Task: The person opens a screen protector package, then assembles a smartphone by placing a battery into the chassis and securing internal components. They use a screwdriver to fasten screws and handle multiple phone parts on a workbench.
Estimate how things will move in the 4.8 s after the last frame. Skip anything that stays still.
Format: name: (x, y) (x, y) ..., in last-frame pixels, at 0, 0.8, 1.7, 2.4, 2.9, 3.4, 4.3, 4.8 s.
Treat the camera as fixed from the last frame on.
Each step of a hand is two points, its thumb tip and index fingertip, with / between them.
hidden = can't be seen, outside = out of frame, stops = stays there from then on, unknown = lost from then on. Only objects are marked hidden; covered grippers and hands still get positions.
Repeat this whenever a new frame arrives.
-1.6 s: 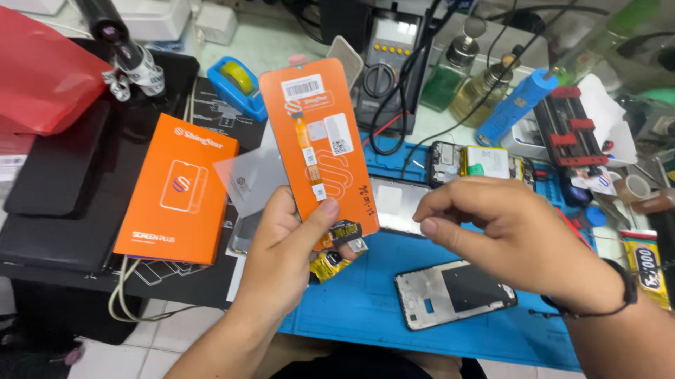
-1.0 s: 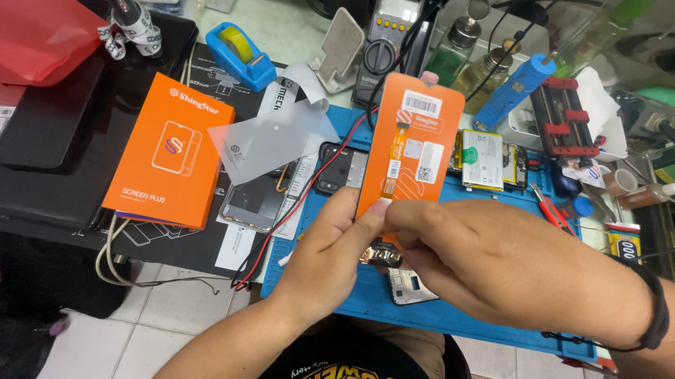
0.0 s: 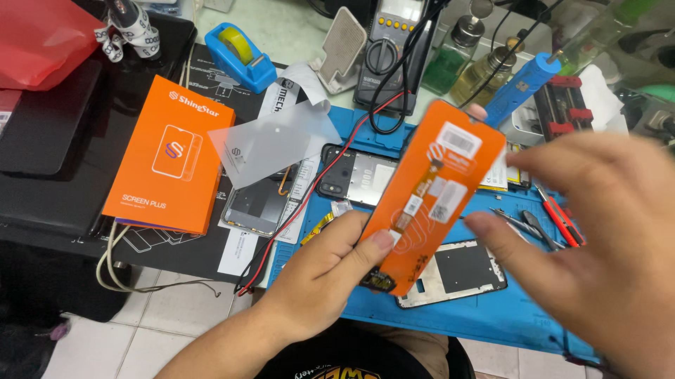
replacement phone screen with orange backing: (430, 198) (374, 267) (400, 287) (401, 294) (398, 296) (387, 302) (390, 323) hidden
left hand: (383, 240)/(390, 247) (310, 233)/(373, 192) (361, 296)/(418, 251) (351, 305)/(416, 261) (359, 313)/(418, 264) (354, 271)/(387, 246) (393, 292)/(394, 274) outside
right hand: (479, 223)/(525, 155) (411, 323)/(417, 286) (421, 285)/(420, 287) (419, 294)/(429, 299) (413, 292)/(426, 299) (399, 280)/(413, 252) (412, 303)/(422, 277) outside

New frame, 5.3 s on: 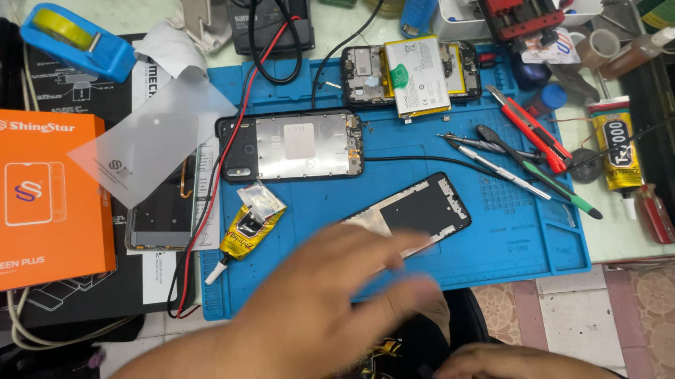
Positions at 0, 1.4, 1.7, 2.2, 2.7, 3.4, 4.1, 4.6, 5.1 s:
replacement phone screen with orange backing: hidden (526, 314) (479, 274) (425, 274) (383, 250) (360, 253) (360, 273) (356, 277) (354, 279)
black phone chassis with circuit board: (409, 221) (387, 261) (346, 236) (333, 238) (351, 261) (328, 263) (318, 277) (314, 281) (314, 282)
left hand: (410, 309)/(407, 269) (353, 280)/(372, 209) (336, 289)/(330, 183) (341, 300)/(308, 190) (373, 330)/(335, 201) (359, 329)/(335, 220) (357, 332)/(338, 226) (346, 335)/(337, 235) (345, 331)/(342, 241)
right hand: outside (530, 264)/(444, 262) (504, 317)/(469, 250) (451, 347)/(438, 230) (413, 332)/(406, 221) (400, 326)/(390, 250) (408, 320)/(382, 262) (404, 326)/(375, 268) (385, 289)/(368, 257)

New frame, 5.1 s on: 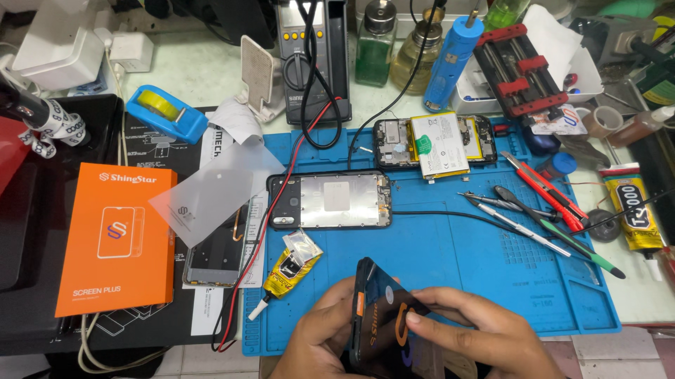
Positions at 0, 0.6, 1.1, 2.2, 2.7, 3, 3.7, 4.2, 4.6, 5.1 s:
replacement phone screen with orange backing: (395, 326) (396, 329) (393, 322) (342, 252) (412, 302) (404, 305) (408, 306) (419, 325) (416, 332) (378, 335)
black phone chassis with circuit board: (359, 326) (358, 327) (358, 321) (335, 264) (401, 309) (397, 313) (401, 313) (410, 327) (407, 335) (363, 337)
left hand: (389, 377)/(384, 288) (395, 370)/(390, 294) (401, 378)/(392, 287) (332, 267)/(316, 215) (414, 337)/(376, 249) (426, 354)/(387, 254) (433, 374)/(399, 263) outside/(409, 306) outside/(399, 315) outside/(365, 312)
right hand: (426, 340)/(408, 307) (415, 327)/(405, 311) (433, 357)/(411, 325) (417, 313)/(413, 287) (442, 315)/(410, 265) (428, 321)/(394, 276) (436, 336)/(406, 286) (437, 357)/(431, 334) (433, 364)/(428, 334) (386, 356)/(383, 335)

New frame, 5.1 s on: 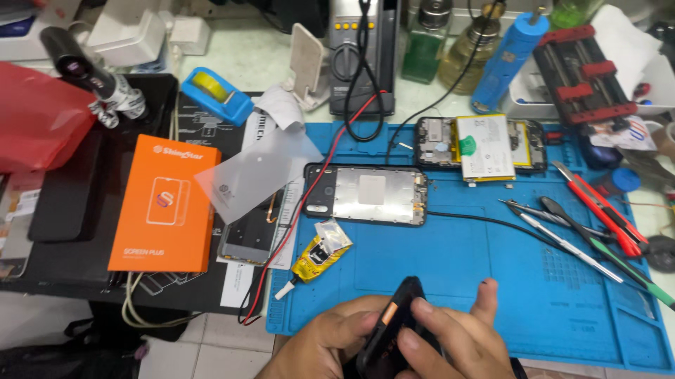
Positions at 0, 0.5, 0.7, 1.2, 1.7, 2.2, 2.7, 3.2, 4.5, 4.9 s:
replacement phone screen with orange backing: (399, 335) (398, 333) (395, 330) (360, 269) (373, 274) (393, 298) (397, 306) (393, 309) hidden hidden
black phone chassis with circuit board: (384, 335) (385, 328) (382, 325) (348, 284) (362, 286) (382, 308) (386, 315) (382, 320) (424, 256) (423, 255)
left hand: outside/(388, 310) outside/(379, 317) outside/(394, 301) (354, 294)/(301, 208) (376, 300)/(316, 215) (413, 368)/(367, 248) (418, 375)/(378, 262) (413, 376)/(368, 268) (410, 269)/(420, 242) (390, 273)/(427, 250)
right hand: (405, 357)/(404, 336) (399, 342)/(397, 334) (392, 341)/(391, 318) (408, 343)/(426, 300) (448, 350)/(427, 297) (426, 339)/(401, 287) (434, 354)/(408, 303) (429, 366)/(404, 316) (478, 299)/(488, 275) (418, 279)/(437, 253)

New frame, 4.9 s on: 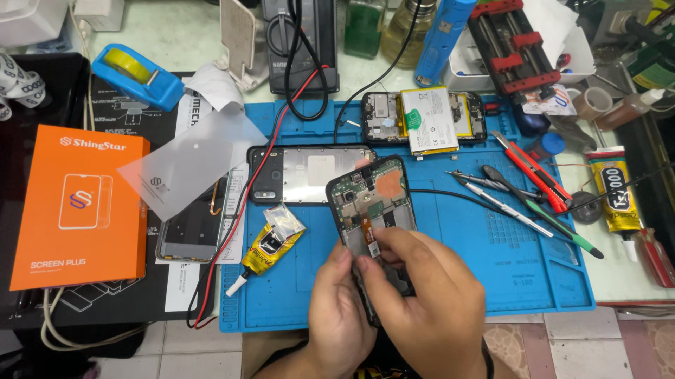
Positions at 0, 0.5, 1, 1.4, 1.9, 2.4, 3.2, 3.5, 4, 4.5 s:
black phone chassis with circuit board: (374, 232) (385, 235) (390, 241) (397, 245) (407, 253) (402, 254) (411, 282) (417, 291) (422, 276) (413, 244)
left hand: (344, 253)/(379, 226) (352, 265)/(389, 235) (361, 276)/(394, 238) (374, 285)/(399, 245) (378, 294)/(404, 251) (377, 298)/(401, 256) (366, 291)/(416, 267) (372, 300)/(411, 271) (385, 288)/(406, 258) (371, 263)/(377, 241)
right hand: (370, 256)/(387, 227) (388, 276)/(395, 240) (389, 272)/(405, 244) (392, 274)/(403, 250) (395, 284)/(407, 258) (393, 288)/(405, 261) (435, 274)/(445, 230) (416, 286)/(412, 263) (420, 271)/(419, 250) (394, 295)/(400, 244)

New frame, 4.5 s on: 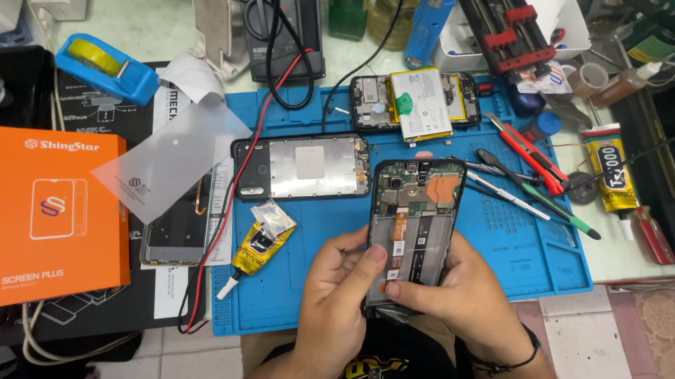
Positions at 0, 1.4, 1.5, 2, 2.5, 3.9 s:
replacement phone screen with orange backing: hidden hidden hidden (440, 318) (432, 305) hidden
black phone chassis with circuit board: (411, 234) (421, 248) (424, 253) hidden hidden (483, 254)
left hand: (370, 255)/(374, 233) (395, 272)/(388, 252) (397, 288)/(389, 258) (398, 325)/(397, 312) (422, 335)/(415, 307) (447, 288)/(431, 255)
right hand: (393, 286)/(398, 234) (404, 270)/(414, 232) (410, 269)/(418, 234) (434, 318)/(452, 271) (558, 357)/(546, 311) (493, 291)/(494, 242)

